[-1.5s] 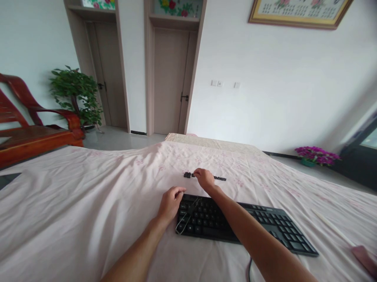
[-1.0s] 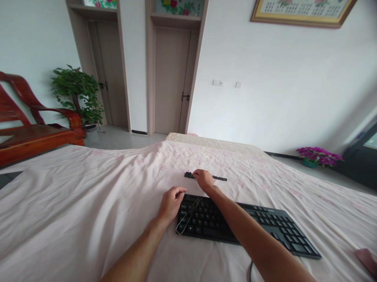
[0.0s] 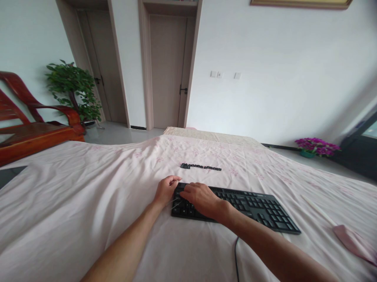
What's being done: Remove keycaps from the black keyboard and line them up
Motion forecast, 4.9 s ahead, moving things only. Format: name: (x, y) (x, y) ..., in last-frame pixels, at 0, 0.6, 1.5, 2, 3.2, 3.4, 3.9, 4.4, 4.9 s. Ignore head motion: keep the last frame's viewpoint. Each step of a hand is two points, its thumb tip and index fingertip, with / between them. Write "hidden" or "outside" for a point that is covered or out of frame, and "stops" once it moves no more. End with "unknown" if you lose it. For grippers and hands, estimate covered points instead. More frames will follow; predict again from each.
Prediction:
wire keycap puller: (180, 200) (201, 178) (199, 181) (198, 186) (193, 202) stops
black keycap: hidden hidden hidden hidden (185, 183) (187, 185) (193, 181) (195, 166) (192, 167)
left hand: (177, 182)/(181, 179) (179, 182)/(183, 179) (191, 193)/(195, 188) (191, 191)/(193, 187) (186, 185)/(183, 173) (188, 189)/(186, 174) (185, 184)/(182, 171) (178, 181)/(180, 175) (178, 181)/(181, 176)
right hand: (191, 198)/(185, 200) (201, 176)/(199, 178) (196, 183)/(193, 186) (197, 185)/(194, 187) (198, 187)/(189, 183) (192, 186)/(189, 185) (197, 180)/(194, 181) (198, 166)/(196, 167) (194, 166)/(193, 166)

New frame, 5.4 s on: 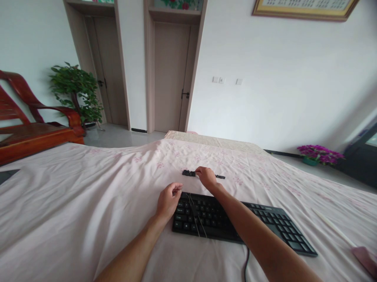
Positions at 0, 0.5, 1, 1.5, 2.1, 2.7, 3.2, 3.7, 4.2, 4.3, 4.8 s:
wire keycap puller: (196, 215) (196, 216) (203, 212) (208, 194) (205, 194) (208, 196) (207, 196) (202, 199) (202, 199) (202, 200) (202, 218)
left hand: (180, 191)/(183, 185) (180, 192)/(183, 186) (180, 192)/(183, 187) (181, 193)/(184, 188) (190, 201)/(195, 196) (205, 201)/(205, 207) (199, 203)/(204, 193) (196, 197)/(194, 181) (199, 198)/(194, 178) stops
right hand: (198, 172)/(196, 172) (202, 214)/(188, 218) (205, 209)/(202, 210) (208, 193)/(207, 196) (204, 195)/(201, 199) (209, 196)/(204, 200) (212, 195)/(205, 199) (205, 199)/(198, 200) (206, 199)/(200, 198) (206, 198)/(199, 199) (207, 196)/(199, 192)

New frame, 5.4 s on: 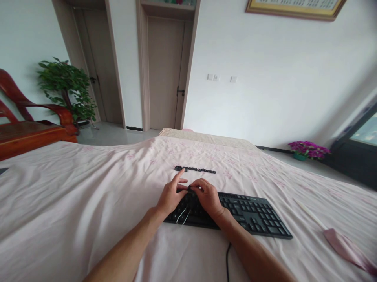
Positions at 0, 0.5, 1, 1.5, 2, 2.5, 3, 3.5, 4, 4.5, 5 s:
wire keycap puller: (188, 208) (188, 208) (188, 208) (188, 208) (188, 208) (189, 207) (200, 185) (198, 186) (197, 190) (200, 192) (202, 192)
black keycap: (190, 188) (193, 170) stops
left hand: (185, 191)/(184, 169) (168, 180)/(166, 169) (169, 180)/(168, 170) (169, 180)/(170, 171) (170, 181)/(170, 171) (170, 182)/(171, 173) (186, 189)/(192, 185) (190, 196)/(196, 193) (194, 197)/(195, 195) (198, 193)/(197, 196) (190, 193)/(195, 183)
right hand: (194, 187)/(191, 187) (195, 170)/(194, 170) (192, 170)/(190, 169) (192, 169)/(190, 168) (193, 192)/(184, 191) (196, 205)/(192, 209) (200, 184)/(197, 184) (198, 187)/(196, 188) (195, 191)/(192, 191) (200, 190)/(196, 192) (201, 191)/(195, 188)

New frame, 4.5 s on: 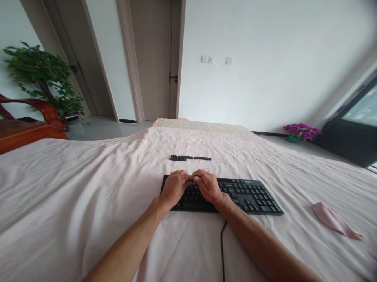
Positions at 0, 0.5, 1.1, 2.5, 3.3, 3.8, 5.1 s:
wire keycap puller: (194, 179) (196, 179) (188, 194) (183, 195) stops
black keycap: hidden (185, 178) (179, 171) (190, 159) stops
left hand: (193, 180)/(191, 183) (185, 180)/(189, 170) (177, 173)/(174, 160) (161, 169)/(161, 161) (161, 169)/(162, 163) (161, 172)/(165, 168) (160, 189)/(164, 183)
right hand: (194, 177)/(190, 179) (195, 178)/(189, 175) (193, 194)/(182, 192) (193, 158)/(191, 158) (193, 156)/(191, 155) (260, 180)/(257, 174) (275, 189)/(265, 192)

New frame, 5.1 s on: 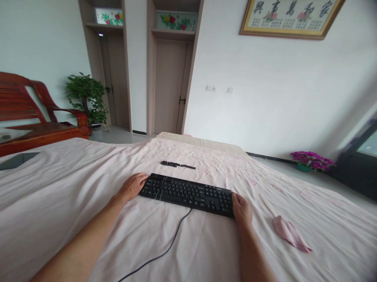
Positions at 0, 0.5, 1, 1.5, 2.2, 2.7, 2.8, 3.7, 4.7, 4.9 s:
wire keycap puller: (161, 189) (161, 189) (161, 189) (161, 189) (161, 189) (164, 186) (169, 177) (172, 172) (175, 175) (176, 175)
left hand: (145, 180)/(150, 177) (144, 181)/(150, 178) (144, 181)/(150, 178) (144, 180)/(150, 178) (142, 180)/(149, 173) (146, 171)/(152, 166) (153, 165)/(159, 163) (169, 179)/(171, 179) (172, 180)/(175, 178) (172, 180)/(175, 178)
right hand: (233, 193)/(230, 197) (234, 193)/(231, 194) (232, 193)/(231, 192) (232, 193)/(232, 191) (183, 195)/(172, 178) (159, 187)/(156, 183) (167, 173)/(164, 173) (169, 168)/(167, 173) (172, 170)/(170, 174) (173, 169)/(171, 173)

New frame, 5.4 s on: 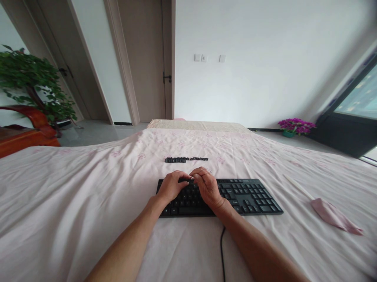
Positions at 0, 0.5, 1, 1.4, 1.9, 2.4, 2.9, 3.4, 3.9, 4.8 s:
wire keycap puller: (196, 177) (193, 183) (189, 200) (187, 200) (186, 200) (186, 200) (186, 200) (186, 200) (186, 200) (206, 177)
black keycap: hidden (185, 175) (184, 171) (185, 173) (187, 175) (189, 174) (190, 160) (187, 160) stops
left hand: (188, 183)/(191, 179) (185, 178)/(187, 175) (183, 173)/(184, 169) (184, 174)/(185, 170) (188, 176)/(187, 174) (185, 174)/(186, 172) (183, 176)/(187, 175) (182, 176)/(187, 175) (181, 174)/(185, 173) (186, 179)/(191, 179)
right hand: (197, 174)/(190, 176) (192, 179)/(186, 178) (192, 196)/(180, 193) (193, 191)/(184, 191) (190, 178)/(189, 177) (193, 173)/(191, 174) (193, 160)/(191, 160) (190, 160)/(188, 159) (191, 170)/(183, 168) (207, 171)/(201, 175)

